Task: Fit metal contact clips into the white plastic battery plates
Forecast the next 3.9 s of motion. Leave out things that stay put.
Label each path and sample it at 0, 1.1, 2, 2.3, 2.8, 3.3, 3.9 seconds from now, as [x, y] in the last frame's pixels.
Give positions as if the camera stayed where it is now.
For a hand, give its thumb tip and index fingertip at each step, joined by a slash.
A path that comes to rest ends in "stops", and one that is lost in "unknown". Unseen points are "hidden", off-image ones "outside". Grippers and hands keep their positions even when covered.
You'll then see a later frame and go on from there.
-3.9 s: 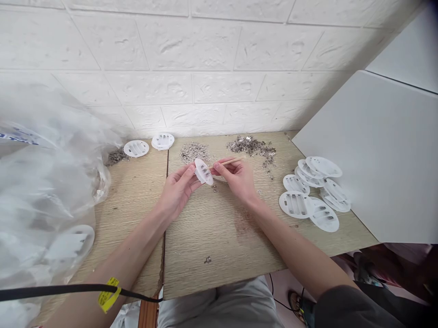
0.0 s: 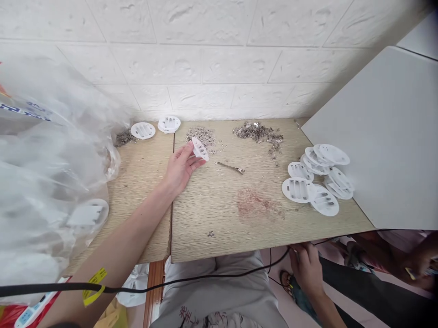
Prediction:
white round plastic battery plate: [200, 149] [200, 151] [203, 149] [208, 152] [205, 151] [207, 149] [208, 152]
thin wooden stick: hidden hidden [229, 135] [226, 145] [226, 145] [231, 147] [232, 149]
left hand: [193, 142]/[198, 146] [194, 143]/[200, 145] [195, 144]/[200, 143] [202, 148]/[203, 143] [202, 150]/[202, 141] [204, 151]/[205, 141] [209, 158]/[205, 143]

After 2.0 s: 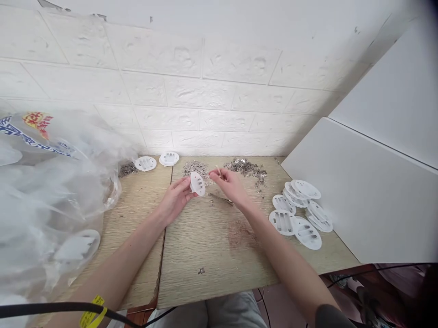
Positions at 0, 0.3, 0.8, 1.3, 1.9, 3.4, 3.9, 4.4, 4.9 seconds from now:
white round plastic battery plate: [198, 183] [202, 186] [200, 185] [202, 183] [202, 186] [202, 189] [201, 189] [201, 211] [199, 214]
thin wooden stick: [220, 172] [218, 180] [217, 180] [222, 182] [223, 184] [222, 191] [220, 207] [217, 201] [211, 204]
left hand: [192, 178]/[196, 178] [197, 183]/[199, 178] [197, 183]/[197, 175] [199, 185]/[200, 176] [203, 191]/[200, 178] [202, 197]/[204, 176] [202, 193]/[204, 191] [205, 201]/[203, 199] [202, 207]/[202, 206]
right hand: [211, 173]/[209, 178] [211, 179]/[208, 184] [213, 178]/[212, 181] [212, 180]/[213, 182] [211, 182]/[212, 184] [208, 184]/[208, 182] [209, 191]/[206, 197] [206, 198]/[203, 201] [207, 204]/[203, 209]

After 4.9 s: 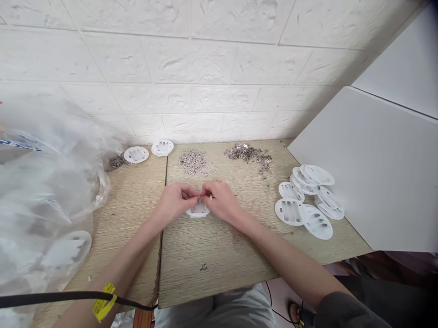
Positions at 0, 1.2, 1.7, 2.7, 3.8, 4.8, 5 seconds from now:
white round plastic battery plate: [198, 207] [199, 212] [269, 193] [276, 202] stops
white round plastic battery plate: [136, 155] [136, 155] [136, 155] [136, 155] [148, 164] [182, 179] [183, 177]
thin wooden stick: [210, 196] [213, 204] [295, 196] [325, 217] [218, 179] [214, 179] [213, 180]
left hand: [200, 200]/[200, 199] [196, 200]/[198, 199] [195, 190]/[196, 190] [170, 175]/[173, 172] [153, 171]/[139, 154] [184, 174]/[183, 169] [186, 174]/[183, 168]
right hand: [207, 196]/[203, 202] [204, 198]/[200, 201] [275, 181]/[270, 180] [320, 187]/[297, 180] [215, 169]/[205, 164] [207, 174]/[203, 176] [208, 174]/[205, 177]

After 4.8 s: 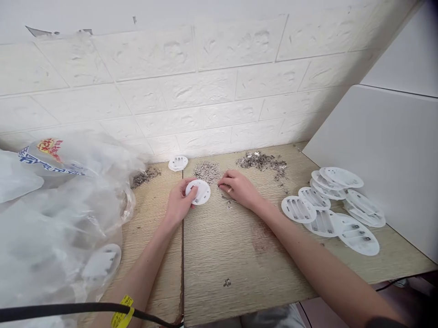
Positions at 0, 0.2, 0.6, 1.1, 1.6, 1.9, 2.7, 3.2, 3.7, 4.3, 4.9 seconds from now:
white round plastic battery plate: [198, 191] [199, 189] [200, 185] [205, 187] [211, 190] [214, 192] [217, 195] [218, 195] [213, 196] [217, 201] [219, 201]
thin wooden stick: [229, 190] [228, 190] [233, 187] [238, 186] [241, 187] [240, 186] [240, 186] [238, 189] [240, 190] [237, 194] [237, 195]
small metal contact clip: hidden hidden [222, 183] [224, 184] [222, 184] [221, 184] [222, 188] [224, 188] [222, 187] [215, 194] [217, 197]
left hand: [200, 186]/[199, 182] [202, 186]/[198, 180] [204, 190]/[194, 178] [205, 190]/[201, 182] [212, 194]/[208, 185] [214, 197]/[212, 187] [218, 199]/[216, 190] [219, 198]/[216, 189] [212, 193]/[208, 185] [215, 194]/[216, 196] [217, 197]/[222, 198]
right hand: [221, 185]/[218, 187] [222, 184]/[219, 188] [226, 184]/[221, 184] [227, 183]/[223, 184] [225, 184]/[220, 184] [224, 185]/[222, 185] [223, 187]/[225, 191] [226, 189]/[225, 193] [223, 190]/[225, 194] [217, 194]/[219, 198] [219, 198]/[219, 202]

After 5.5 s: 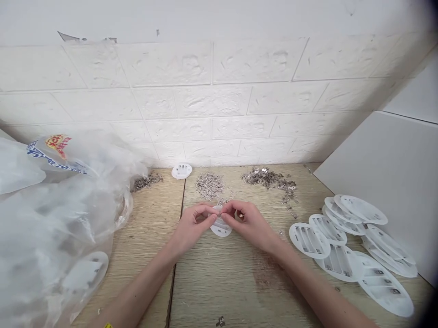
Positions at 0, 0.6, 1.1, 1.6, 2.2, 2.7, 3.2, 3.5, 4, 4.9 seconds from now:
white round plastic battery plate: [220, 221] [220, 223] [217, 214] [221, 212] [221, 214] [223, 215] [222, 215] [223, 216] [221, 212] [210, 205]
thin wooden stick: [240, 215] [242, 213] [237, 203] [239, 201] [238, 202] [238, 203] [237, 203] [238, 203] [240, 200] [232, 203]
small metal contact clip: [219, 215] [220, 214] [224, 209] [225, 205] [227, 205] [226, 206] [225, 206] [225, 207] [224, 205] [217, 202]
left hand: [221, 215]/[221, 218] [221, 216]/[219, 211] [218, 213]/[214, 196] [217, 211]/[221, 200] [221, 218]/[223, 202] [223, 220]/[224, 205] [222, 219]/[223, 204] [223, 221]/[224, 205] [220, 215]/[221, 202] [206, 197]/[212, 196]
right hand: [222, 213]/[220, 218] [222, 212]/[221, 217] [226, 208]/[227, 213] [227, 205]/[228, 209] [228, 205]/[236, 212] [228, 205]/[238, 214] [228, 207]/[238, 215] [228, 207]/[235, 215] [230, 203]/[234, 212] [229, 205]/[225, 205]

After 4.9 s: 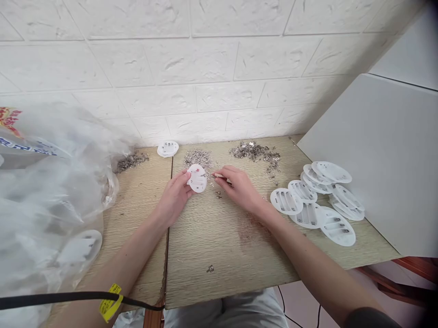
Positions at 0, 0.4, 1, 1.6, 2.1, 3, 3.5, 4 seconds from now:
white round plastic battery plate: [197, 179] [201, 181] [201, 181] [205, 185] stops
thin wooden stick: [219, 176] [218, 179] [220, 179] [220, 184] [218, 188] [218, 180] stops
small metal contact clip: [203, 175] [207, 179] stops
left hand: [192, 171]/[199, 170] [196, 173]/[203, 175] [198, 174]/[204, 175] [203, 184]/[206, 175] [206, 187]/[208, 177] [199, 177]/[205, 175] [200, 178]/[206, 175] [203, 181]/[206, 175]

